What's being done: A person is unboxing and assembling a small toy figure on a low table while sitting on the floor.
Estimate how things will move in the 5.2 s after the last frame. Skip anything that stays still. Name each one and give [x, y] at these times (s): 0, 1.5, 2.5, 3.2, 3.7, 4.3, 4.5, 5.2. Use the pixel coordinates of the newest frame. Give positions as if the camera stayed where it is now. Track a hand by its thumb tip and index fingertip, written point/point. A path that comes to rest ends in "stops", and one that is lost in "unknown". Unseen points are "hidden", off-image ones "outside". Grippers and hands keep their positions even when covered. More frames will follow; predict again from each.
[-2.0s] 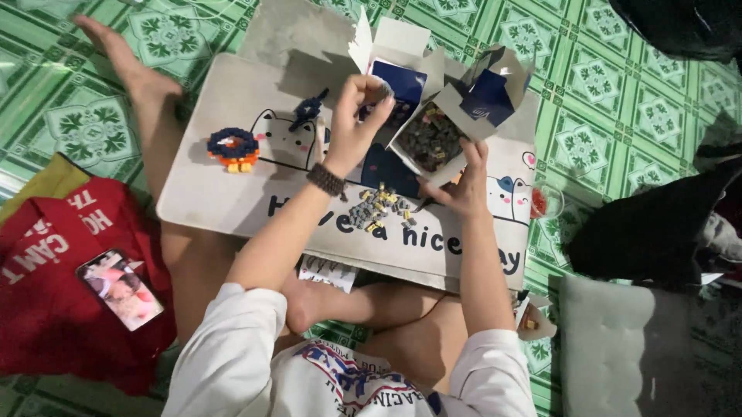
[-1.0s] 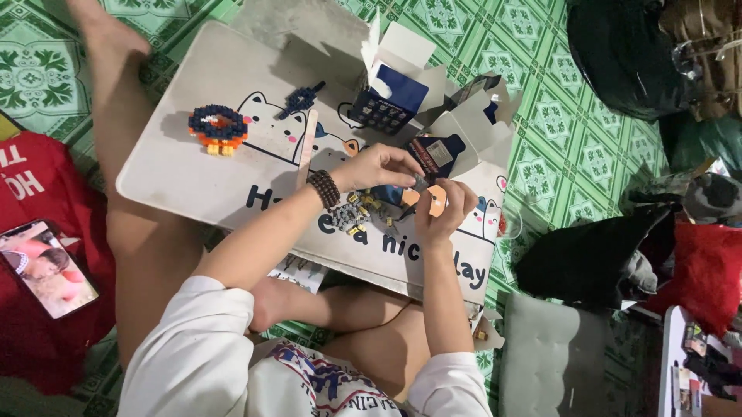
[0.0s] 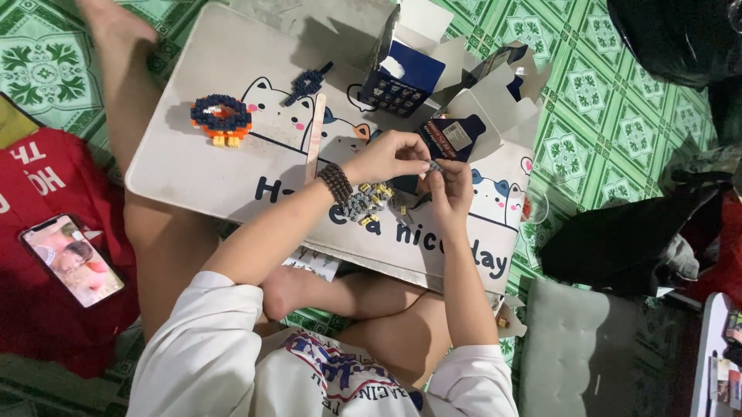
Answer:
small grey brick assembly: [434, 167] [439, 170] [434, 169] [443, 167] [434, 166] [434, 166] [435, 166] [419, 179]
right hand: [436, 172]/[437, 164] [435, 174]/[431, 170] [438, 172]/[431, 173] [448, 171]/[437, 173] [440, 172]/[435, 182] [434, 173]/[429, 178] [436, 172]/[428, 176] [422, 183]/[418, 185]

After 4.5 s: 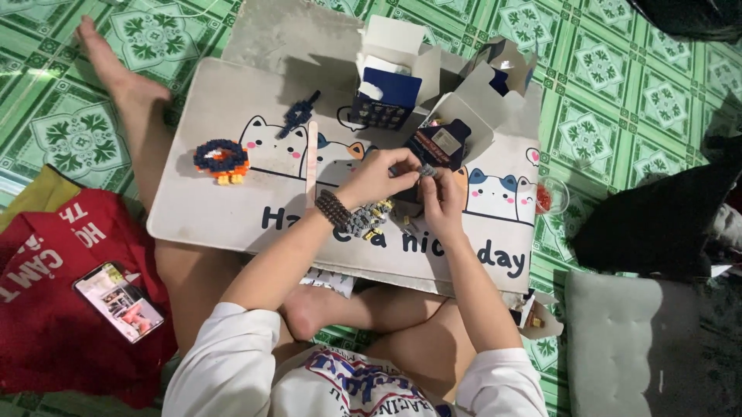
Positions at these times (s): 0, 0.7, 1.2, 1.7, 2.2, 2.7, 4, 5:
small grey brick assembly: [428, 170] [415, 185] [430, 173] [427, 172] [422, 173] [423, 175] [425, 171] [414, 173]
left hand: [418, 173]/[419, 174] [412, 169]/[412, 168] [405, 167]/[407, 173] [399, 169]/[397, 175] [416, 165]/[419, 173] [421, 164]/[416, 177] [424, 170]/[417, 176] [401, 167]/[399, 174]
right hand: [430, 176]/[424, 181] [418, 189]/[415, 192] [435, 177]/[424, 183] [431, 175]/[421, 180] [423, 176]/[417, 184] [428, 175]/[418, 189] [429, 175]/[425, 177] [414, 179]/[417, 165]

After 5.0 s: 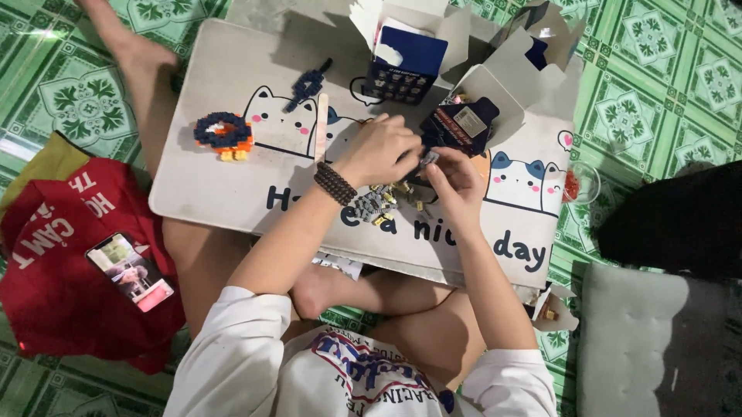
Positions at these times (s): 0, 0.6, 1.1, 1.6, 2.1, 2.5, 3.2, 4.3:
small grey brick assembly: [429, 159] hidden hidden [428, 166] [445, 149] [433, 124] [425, 122] [428, 131]
left hand: [415, 152]/[412, 159] [438, 151]/[424, 161] [433, 149]/[419, 165] [435, 137]/[423, 174] [437, 142]/[431, 166] [427, 124]/[422, 144] [419, 128]/[417, 131] [419, 133]/[423, 144]
right hand: [429, 166]/[433, 151] [442, 159]/[430, 167] [435, 161]/[428, 175] [435, 170]/[428, 183] [468, 156]/[445, 168] outside [466, 211]/[446, 206] [436, 144]/[435, 125]

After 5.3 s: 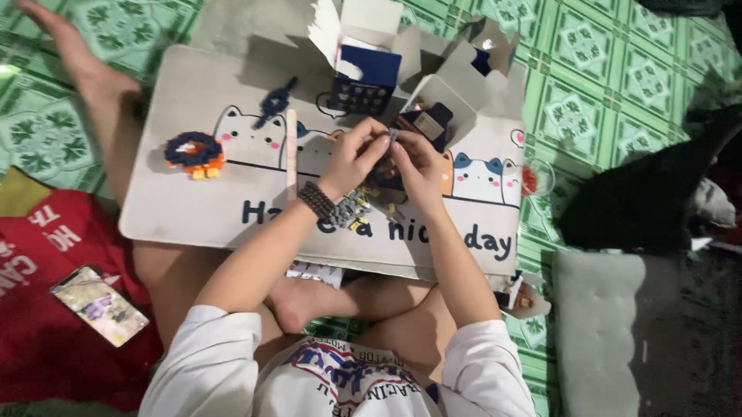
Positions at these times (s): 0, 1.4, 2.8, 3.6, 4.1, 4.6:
right hand: [394, 147]/[393, 132] [397, 146]/[382, 160] [393, 140]/[385, 152] stops

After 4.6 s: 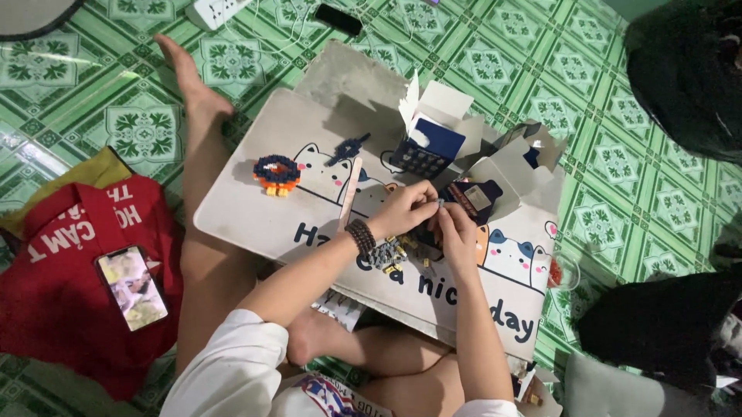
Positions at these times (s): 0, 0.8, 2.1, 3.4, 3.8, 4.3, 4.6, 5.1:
small grey brick assembly: [441, 203] [443, 205] [439, 206] hidden [431, 208] [440, 203] [443, 199] [431, 168]
left hand: [439, 204]/[436, 207] [438, 203]/[435, 209] [435, 204]/[435, 208] [439, 192]/[425, 210] [439, 191]/[425, 210] [434, 192]/[446, 191] [438, 192]/[440, 192] [426, 167]/[429, 173]
right hand: [444, 206]/[430, 211] [449, 209]/[443, 211] [443, 207]/[442, 208] [441, 209]/[438, 199] [428, 211]/[435, 193] [440, 208]/[444, 193] [453, 207]/[445, 195] [286, 353]/[267, 352]

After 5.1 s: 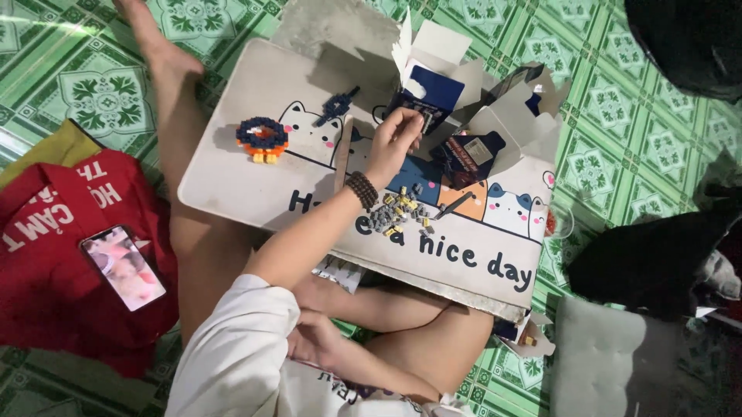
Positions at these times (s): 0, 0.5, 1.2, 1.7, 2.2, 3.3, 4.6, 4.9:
small grey brick assembly: [425, 120] [425, 117] [425, 118] [423, 119] [429, 133] [440, 151] hidden hidden
left hand: [420, 120]/[423, 126] [420, 115]/[422, 123] [418, 119]/[420, 126] [417, 118]/[420, 125] [423, 133]/[424, 141] [437, 143]/[440, 148] [435, 157]/[426, 171] [438, 162]/[426, 173]
right hand: [290, 322]/[270, 322] [290, 336]/[274, 334] [301, 351]/[281, 338] [287, 352]/[269, 329] [281, 333]/[279, 322] [441, 160]/[429, 168] [444, 162]/[433, 173] [451, 161]/[435, 173]

